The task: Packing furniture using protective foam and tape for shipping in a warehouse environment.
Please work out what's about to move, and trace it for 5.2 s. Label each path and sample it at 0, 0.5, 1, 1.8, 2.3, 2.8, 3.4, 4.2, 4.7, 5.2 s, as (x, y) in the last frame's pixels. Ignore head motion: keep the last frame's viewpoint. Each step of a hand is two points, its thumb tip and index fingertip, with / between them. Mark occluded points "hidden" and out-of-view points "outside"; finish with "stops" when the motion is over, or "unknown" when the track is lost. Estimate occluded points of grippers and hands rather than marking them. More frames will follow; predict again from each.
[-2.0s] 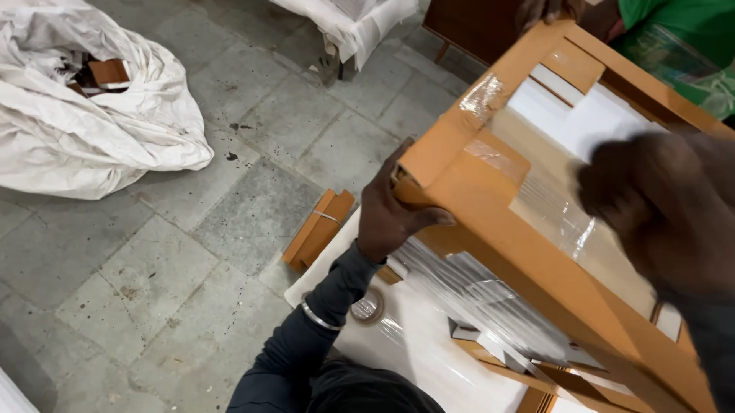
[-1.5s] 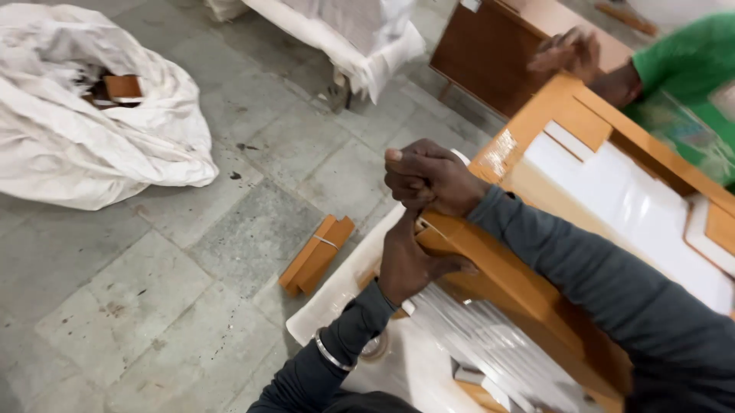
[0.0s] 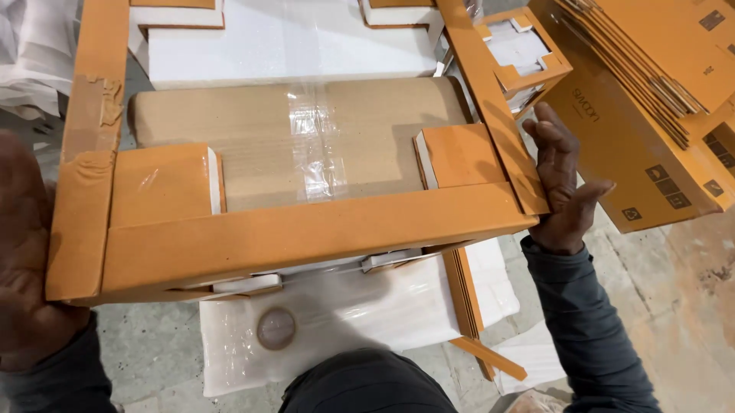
foam-wrapped furniture with orange cardboard guards: (299, 149) (296, 156) (288, 164) (267, 125) stops
roll of clear packing tape: (274, 328) (274, 328) (274, 328) (265, 329) (265, 347) (234, 343) (182, 315) (202, 317) (361, 298) (548, 227)
left hand: (95, 247)/(4, 187) (4, 255)/(7, 195) (109, 295)/outside (178, 368)/(160, 355) (245, 356)/(235, 324) (160, 328)/(167, 327) outside outside/(9, 170) outside/(57, 240) (505, 232)/(488, 203)
right hand: (611, 187)/(538, 131) (576, 182)/(522, 131) (540, 225)/(540, 172) (290, 343)/(279, 337) (303, 344)/(288, 348) (273, 375)/(253, 346) (196, 383)/(199, 342) (214, 377)/(229, 338) (373, 356)/(351, 326) (515, 272)/(548, 249)

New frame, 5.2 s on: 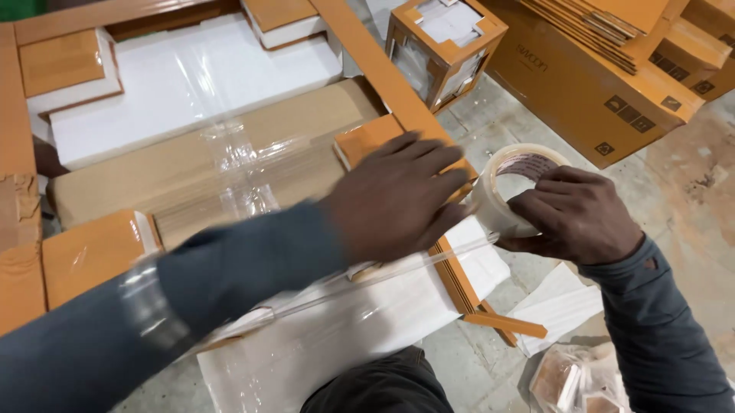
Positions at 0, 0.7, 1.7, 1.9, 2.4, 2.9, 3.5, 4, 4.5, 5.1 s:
roll of clear packing tape: (519, 190) (514, 169) (447, 114) (444, 115) outside outside hidden hidden hidden outside
left hand: (465, 210)/(448, 183) (492, 181)/(450, 197) (418, 103)/(410, 93) (418, 84)/(410, 75) outside outside outside (94, 259)/(22, 190) (59, 411)/(45, 351) (54, 371)/(45, 361)
right hand: (497, 241)/(524, 212) (495, 212)/(521, 190) (457, 102)/(442, 67) (444, 91)/(421, 80) outside outside outside outside (90, 20)/outside outside

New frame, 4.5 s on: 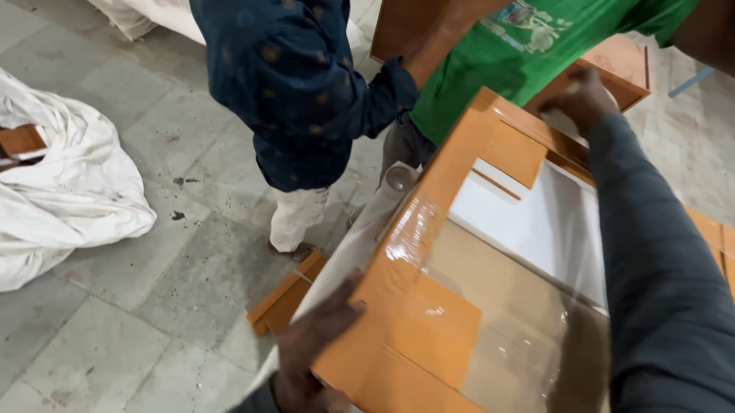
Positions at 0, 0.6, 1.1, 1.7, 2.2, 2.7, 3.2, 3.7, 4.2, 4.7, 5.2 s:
roll of clear packing tape: hidden (473, 66) (450, 86) (441, 95) (451, 92) (416, 111) (375, 208) outside outside outside outside
left hand: (344, 386)/(355, 308) (327, 313)/(337, 304) (351, 323)/(357, 306) (355, 319)/(360, 305) (343, 309)/(356, 299) (361, 339)/(356, 266) (403, 342)/(381, 254) (405, 312)/(346, 216) outside/(415, 325) (336, 320)/(360, 298) outside
right hand: (538, 116)/(567, 80) (424, 59)/(473, 12) (407, 75)/(431, 60) (404, 89)/(422, 77) (407, 96)/(409, 82) (378, 115)/(392, 84) (317, 206)/(325, 189) outside/(320, 407) outside outside outside

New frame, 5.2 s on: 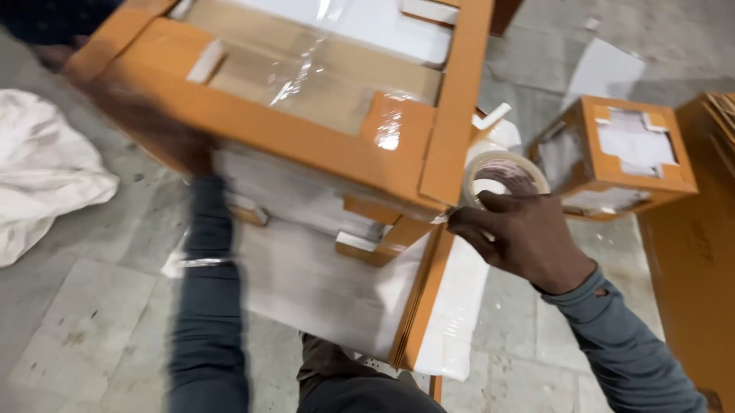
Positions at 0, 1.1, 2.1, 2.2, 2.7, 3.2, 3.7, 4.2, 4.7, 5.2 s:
roll of clear packing tape: (505, 188) hidden (456, 168) (346, 129) (114, 81) (113, 87) (187, 93) (485, 203) (480, 210) (457, 229)
left hand: (390, 185)/(385, 159) (509, 190)/(504, 190) (455, 165)/(451, 112) (331, 95)/(327, 77) (112, 131)/(127, 135) (136, 136)/(158, 118) (63, 74)/(116, 58) (25, 69)/(95, 52) (37, 56)/(85, 42) (371, 181)/(334, 116)
right hand: (457, 228)/(453, 222) (504, 193)/(503, 165) (509, 140)/(471, 64) (353, 162)/(349, 12) (118, 70)/(74, 19) (123, 87)/(75, 33) (213, 102)/(182, 28) (466, 222)/(473, 161) (485, 214)/(511, 165) (461, 234)/(480, 208)

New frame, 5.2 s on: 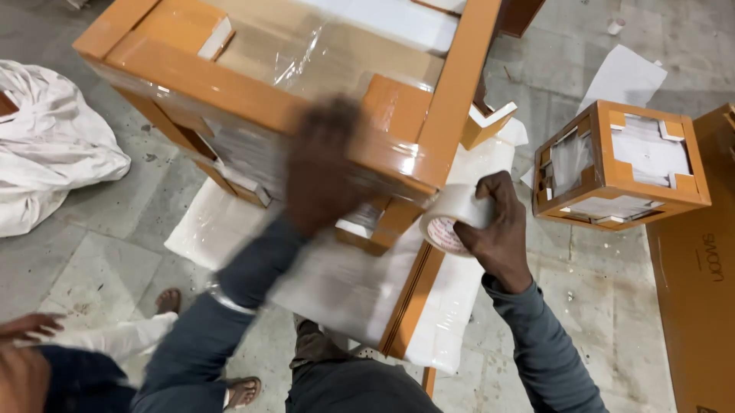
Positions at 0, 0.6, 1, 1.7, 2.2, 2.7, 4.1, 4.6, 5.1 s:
foam-wrapped furniture with orange cardboard guards: (293, 98) (293, 98) (293, 98) (293, 98) (293, 98) (293, 98) (293, 98) (389, 103) (289, 75)
roll of clear packing tape: (457, 220) (439, 262) (422, 282) (442, 285) (469, 346) (465, 348) (338, 306) (305, 267) (300, 254)
left hand: (372, 167)/(338, 101) (419, 236)/(434, 205) (435, 262)/(433, 250) (426, 250)/(424, 251) (403, 257)/(417, 242) (435, 257)/(417, 235) (360, 274)/(362, 248) (301, 221)/(315, 222) (297, 213)/(315, 205)
right hand: (461, 226)/(482, 200) (437, 268)/(443, 244) (420, 267)/(419, 253) (434, 284)/(434, 277) (479, 326)/(476, 319) (466, 327)/(462, 320) (365, 299)/(367, 269) (306, 216)/(303, 194) (245, 172)/(253, 115)

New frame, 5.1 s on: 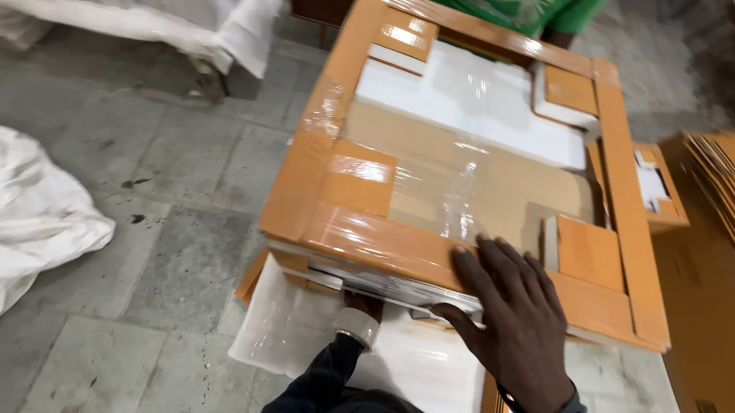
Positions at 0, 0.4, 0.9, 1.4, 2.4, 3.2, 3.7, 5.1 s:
foam-wrapped furniture with orange cardboard guards: (459, 184) (494, 175) (516, 174) (554, 175) (600, 192) (556, 225) (643, 253) (629, 259)
roll of clear packing tape: (357, 327) (368, 333) (372, 329) (376, 331) (281, 313) (397, 338) (416, 341) (427, 357)
orange cardboard edge strip: (490, 396) (490, 396) (490, 396) (490, 396) (490, 396) (490, 396) (490, 396) outside
left hand: (349, 280)/(365, 269) (393, 292)/(389, 277) (392, 277)/(385, 261) (367, 298)/(355, 280) (286, 218)/(258, 193) (516, 267)/(497, 232) (547, 303)/(541, 270) (544, 291)/(536, 260)
right hand: (438, 307)/(461, 248) (423, 303)/(438, 241) (426, 304)/(442, 245) (438, 306)/(455, 244) (586, 332)/(645, 328) (439, 332)/(433, 329) (467, 380)/(468, 369) (512, 382)/(505, 378)

